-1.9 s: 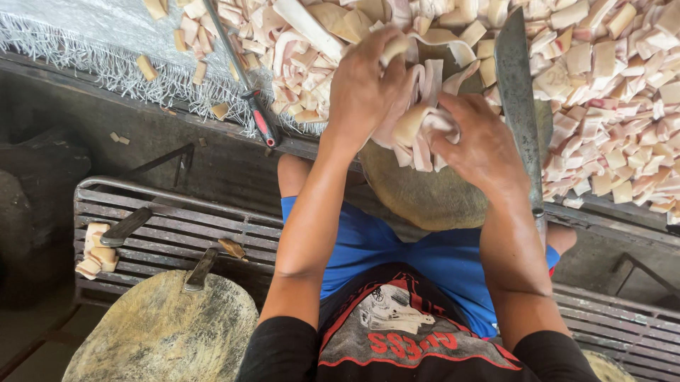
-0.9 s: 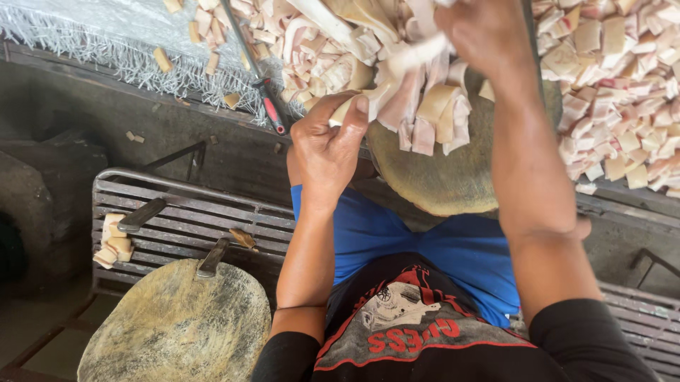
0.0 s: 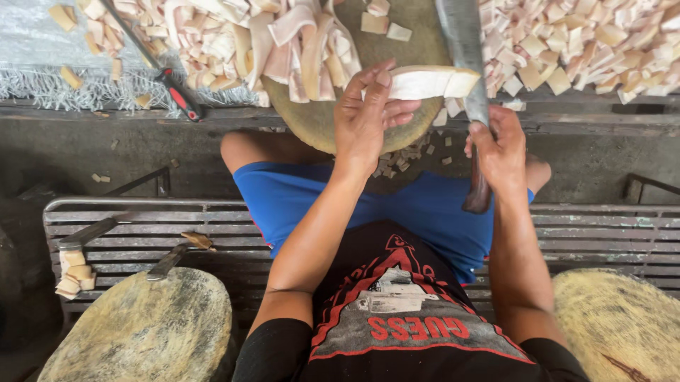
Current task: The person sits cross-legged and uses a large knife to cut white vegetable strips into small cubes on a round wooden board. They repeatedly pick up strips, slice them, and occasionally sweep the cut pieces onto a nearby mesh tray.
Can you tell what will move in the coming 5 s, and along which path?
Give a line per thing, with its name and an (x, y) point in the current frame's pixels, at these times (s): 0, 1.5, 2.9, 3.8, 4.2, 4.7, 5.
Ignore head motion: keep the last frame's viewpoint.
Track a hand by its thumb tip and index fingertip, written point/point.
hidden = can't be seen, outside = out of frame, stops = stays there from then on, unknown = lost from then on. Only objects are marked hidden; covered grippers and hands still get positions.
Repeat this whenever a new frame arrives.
large knife with wooden handle: (471, 69) (457, 98) (425, 108) (533, 85) (461, 94) (491, 97) (521, 93)
white strip: (427, 83) (409, 108) (398, 104) hidden hidden hidden hidden
white strip: hidden hidden hidden hidden (333, 35) (431, 115) (428, 112)
left hand: (379, 80)/(386, 67) (386, 119)/(387, 106) (390, 111)/(376, 96) (328, 81)/(301, 45) (307, 51)/(302, 38) (400, 109)/(398, 94) (385, 113)/(386, 105)
right hand: (474, 125)/(481, 110) (481, 177)/(496, 156) (463, 180)/(471, 157) (517, 135)/(537, 111) (471, 151)/(472, 131) (488, 167)/(512, 133) (504, 176)/(536, 154)

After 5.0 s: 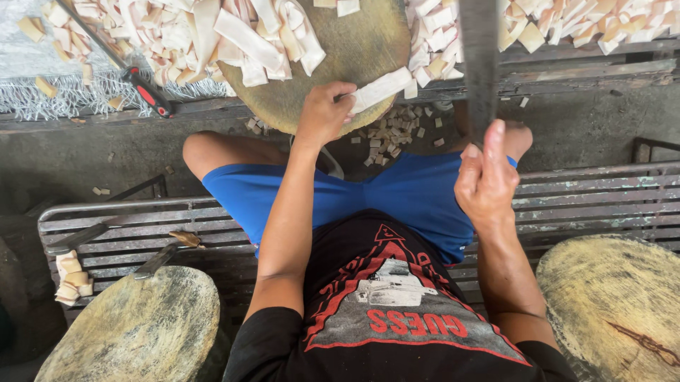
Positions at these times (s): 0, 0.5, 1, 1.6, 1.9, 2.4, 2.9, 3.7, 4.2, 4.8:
large knife with wooden handle: (480, 64) (467, 67) (481, 62) (405, 69) (436, 63) (405, 69) (458, 42) (447, 57) (399, 55) (433, 44)
white strip: (306, 42) (306, 42) (306, 42) (306, 42) (306, 42) (306, 42) (305, 39) (375, 80) stops
left hand: (351, 98)/(353, 91) (351, 96)/(352, 86) (361, 86)/(359, 77) (367, 87)/(360, 80) (365, 88)/(356, 80) (321, 72)/(306, 54) (300, 46)/(275, 20) (363, 89)/(363, 78) (356, 106)/(350, 83) (362, 100)/(359, 77)
right hand: (472, 152)/(497, 124) (462, 150)/(479, 121) (460, 143)/(482, 117) (438, 157)/(446, 122) (447, 156)/(459, 125) (439, 164)/(443, 130) (468, 133)/(477, 100) (463, 135)/(476, 98) (449, 138)/(450, 103) (458, 138)/(465, 102)

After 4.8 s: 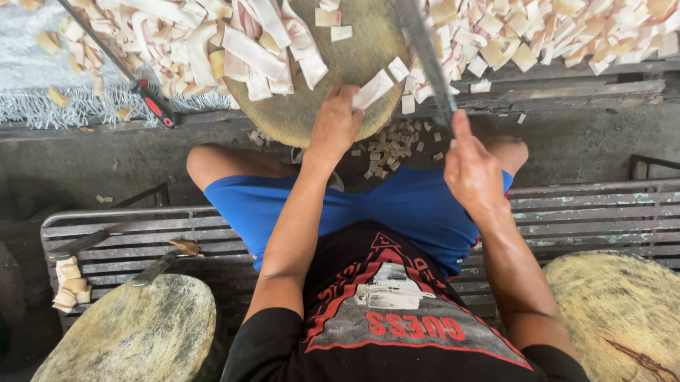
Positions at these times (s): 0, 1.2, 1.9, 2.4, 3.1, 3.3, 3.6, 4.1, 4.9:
large knife with wooden handle: (428, 58) (371, 81) (446, 54) (481, 66) (469, 67) (408, 73) (457, 67) (440, 62) (417, 64)
white strip: hidden hidden hidden (265, 0) (383, 90) (380, 92) (379, 93) (379, 89) hidden
left hand: (360, 111)/(357, 88) (350, 100)/(335, 75) (304, 52)/(294, 33) outside (350, 117)/(355, 103) (347, 120)/(354, 105) (342, 120)/(353, 104) (349, 115)/(361, 99) (358, 110)/(367, 98)
right hand: (454, 148)/(460, 114) (428, 167)/(426, 133) (462, 140)/(470, 108) (481, 138)/(493, 104) (468, 153)/(489, 127) (448, 155)/(452, 125) (458, 155)/(471, 124) (450, 150)/(457, 122) (447, 153)/(454, 123)

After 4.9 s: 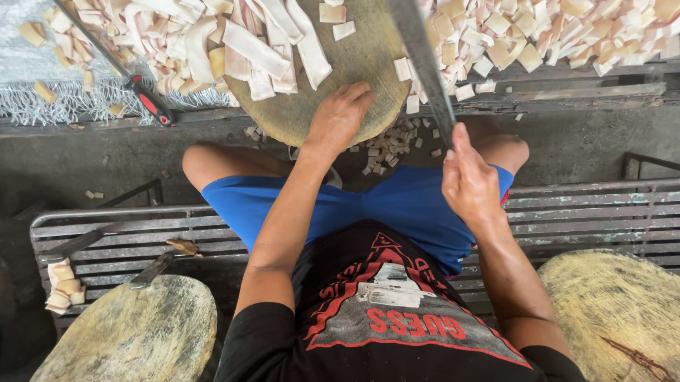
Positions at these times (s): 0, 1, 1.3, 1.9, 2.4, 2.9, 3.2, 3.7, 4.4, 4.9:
large knife with wooden handle: (423, 64) (512, 71) (421, 68) (378, 98) (365, 98) (372, 122) (522, 43) (444, 70) (432, 90) (435, 84)
short white piece: hidden (439, 27) (366, 83) (360, 91) (355, 94) (351, 98) hidden hidden hidden hidden
white strip: (310, 50) (310, 50) (310, 50) (310, 50) (310, 50) (310, 50) (301, 32) (359, 59) (363, 114) (355, 116)
left hand: (360, 109)/(369, 97) (432, 35)/(432, 16) (356, 93)/(353, 84) (350, 98)/(343, 89) (348, 104)/(339, 91) (285, 84)/(262, 65) (341, 77)/(294, 38) (343, 108)/(352, 73) (324, 156)/(340, 120) (326, 150)/(328, 116)
right hand: (451, 156)/(460, 126) (496, 152)/(519, 120) (445, 156)/(456, 124) (430, 175)/(429, 144) (428, 180)/(423, 149) (440, 184)/(432, 156) (513, 117)/(530, 85) (464, 147)/(474, 116) (462, 177)/(476, 160) (453, 167)/(461, 142)

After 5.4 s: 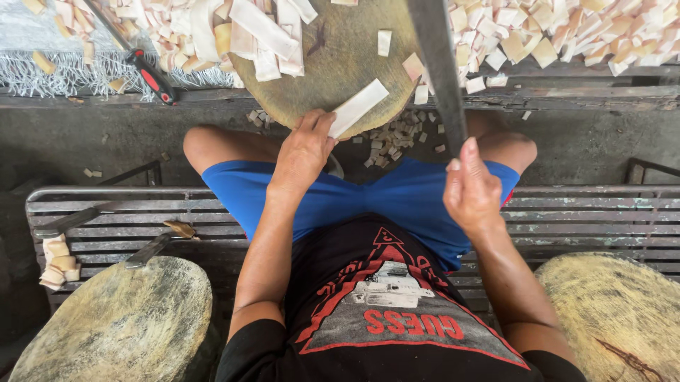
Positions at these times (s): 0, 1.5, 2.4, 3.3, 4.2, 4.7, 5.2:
large knife with wooden handle: (442, 74) (399, 81) (366, 97) (476, 58) (400, 78) (394, 78) (388, 93)
white strip: (357, 107) (374, 99) (363, 99) hidden hidden hidden hidden
white strip: (265, 29) (265, 29) (265, 29) (302, 12) (383, 100) (375, 110) (375, 109)
left hand: (334, 143)/(333, 116) (356, 117)/(358, 108) (294, 89)/(285, 75) (303, 42)/(302, 9) (347, 105)/(354, 96) (353, 123)/(361, 116) (353, 122)/(360, 114)
right hand: (451, 162)/(463, 135) (442, 168)/(445, 139) (435, 184)/(432, 156) (480, 130)/(497, 98) (445, 173)/(443, 139) (445, 171)/(444, 137) (439, 181)/(436, 148)

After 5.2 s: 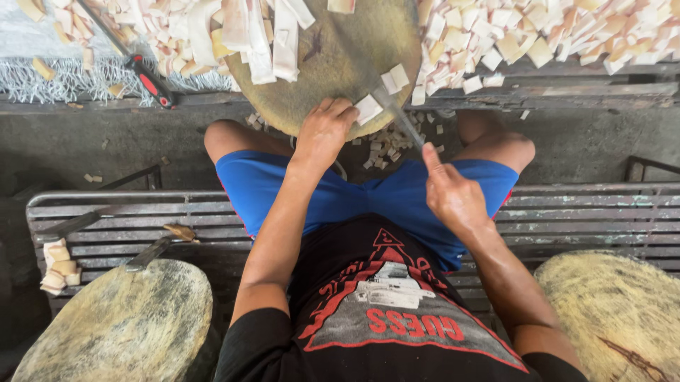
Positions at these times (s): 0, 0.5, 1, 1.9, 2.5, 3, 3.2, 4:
large knife with wooden handle: (380, 93) (393, 83) (435, 41) (466, 59) (444, 74) (493, 69) (405, 64) (384, 73)
long white strip: (285, 41) (285, 41) (285, 41) (304, 8) (394, 89) (376, 97) stops
left hand: (347, 122)/(354, 114) (346, 120)/(350, 110) (363, 125)/(362, 122) (302, 42)/(301, 13) (345, 118)/(365, 94) (332, 135)/(342, 104) (336, 136)/(340, 109) (344, 133)/(347, 113)
right hand: (432, 179)/(429, 146) (439, 179)/(438, 145) (466, 127)/(468, 96) (469, 131)/(485, 95) (454, 157)/(470, 121) (472, 152)/(491, 128) (448, 155)/(452, 120) (439, 156)/(439, 125)

